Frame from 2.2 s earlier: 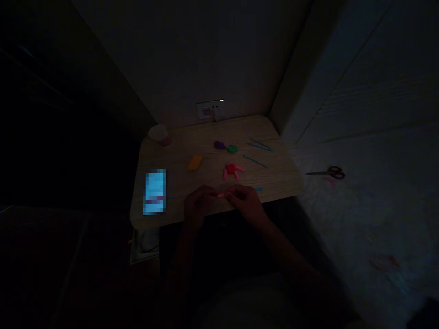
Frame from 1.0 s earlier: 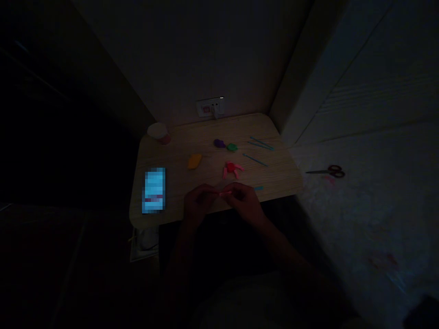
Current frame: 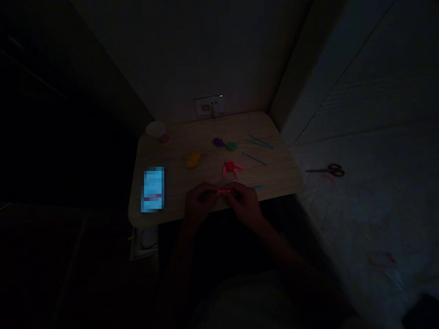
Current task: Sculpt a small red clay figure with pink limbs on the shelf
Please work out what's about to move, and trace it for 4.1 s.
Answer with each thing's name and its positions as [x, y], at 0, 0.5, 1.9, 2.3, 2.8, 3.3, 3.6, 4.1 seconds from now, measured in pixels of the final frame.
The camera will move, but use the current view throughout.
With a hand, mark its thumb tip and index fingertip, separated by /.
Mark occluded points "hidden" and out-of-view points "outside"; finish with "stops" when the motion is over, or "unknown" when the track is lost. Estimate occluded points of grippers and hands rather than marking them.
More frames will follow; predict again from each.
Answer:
blue plastic sculpting knife: [257, 186] [257, 186] [243, 190] [241, 191] [241, 190] [237, 190] [237, 198] [238, 184]
left hand: [221, 193]/[217, 193] [219, 194]/[215, 192] [230, 196]/[229, 192] [229, 195]/[229, 195] [226, 196]/[226, 193] [223, 195]/[224, 194] [221, 195]/[223, 193] [225, 193]/[228, 193]
right hand: [222, 192]/[220, 193] [224, 191]/[221, 191] [254, 189]/[250, 183] [249, 188]/[247, 187] [250, 187]/[248, 189] [245, 189]/[238, 190] [243, 186]/[236, 186] [236, 184]/[240, 189]

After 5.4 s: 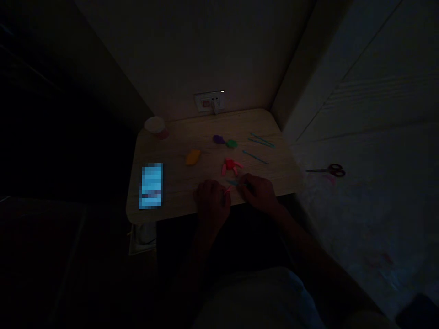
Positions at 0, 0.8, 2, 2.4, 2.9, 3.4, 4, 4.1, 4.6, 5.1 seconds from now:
left hand: [228, 190]/[225, 192] [228, 191]/[225, 190] [227, 191]/[224, 193] [226, 192]/[224, 193] [227, 191]/[224, 193] [227, 192]/[226, 187] [225, 198]/[231, 188] [225, 198]/[231, 188] [227, 194]/[227, 183] [228, 189]/[225, 186]
right hand: [240, 185]/[240, 186] [237, 190]/[239, 194] [236, 192]/[237, 196] [236, 194]/[236, 196] [238, 192]/[238, 194] [241, 189]/[238, 190] [236, 187]/[235, 189] [236, 187]/[235, 190] [242, 183]/[239, 185] [238, 187]/[235, 188]

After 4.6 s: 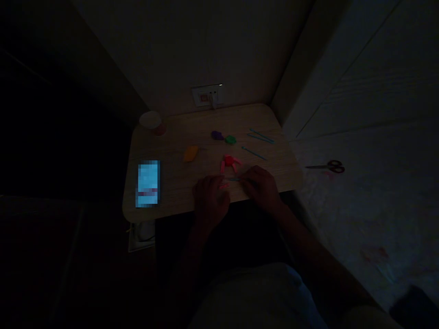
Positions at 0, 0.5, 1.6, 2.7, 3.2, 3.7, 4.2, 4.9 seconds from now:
right hand: [241, 180]/[238, 182] [237, 183]/[234, 185] [236, 186]/[233, 189] [237, 180]/[241, 185] [236, 180]/[240, 185] [234, 180]/[238, 184] stops

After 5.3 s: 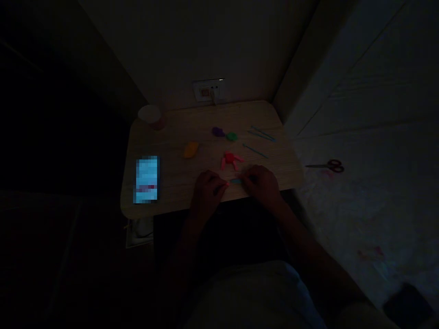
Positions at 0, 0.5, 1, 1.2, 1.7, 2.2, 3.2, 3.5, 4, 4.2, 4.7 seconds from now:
left hand: [226, 184]/[226, 185] [225, 186]/[226, 184] [223, 186]/[224, 186] [222, 186]/[223, 186] [220, 186]/[222, 187] [221, 187]/[223, 185] [226, 184]/[223, 186] [227, 185]/[225, 185] [218, 186]/[224, 184] stops
right hand: [239, 175]/[243, 180] [233, 176]/[237, 182] [233, 176]/[236, 180] [232, 176]/[236, 181] [231, 176]/[235, 182] [232, 175]/[236, 180] [235, 183]/[235, 186] [237, 182]/[236, 184] [239, 184]/[238, 185] [235, 187]/[235, 189] [235, 185]/[234, 187]

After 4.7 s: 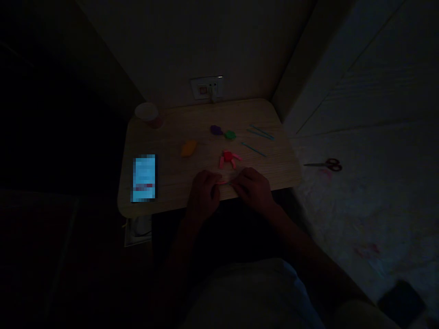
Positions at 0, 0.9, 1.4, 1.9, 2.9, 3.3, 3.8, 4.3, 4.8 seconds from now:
left hand: [217, 185]/[223, 180] [217, 184]/[222, 184] [220, 185]/[221, 179] [221, 185]/[221, 181] [222, 184]/[222, 181] stops
right hand: [233, 184]/[233, 186] [233, 182]/[232, 184] [234, 183]/[234, 183] [233, 181]/[234, 183] [236, 177]/[238, 180] [241, 177]/[242, 180] [240, 180]/[241, 182] [236, 190]/[237, 193] [241, 185]/[241, 187]

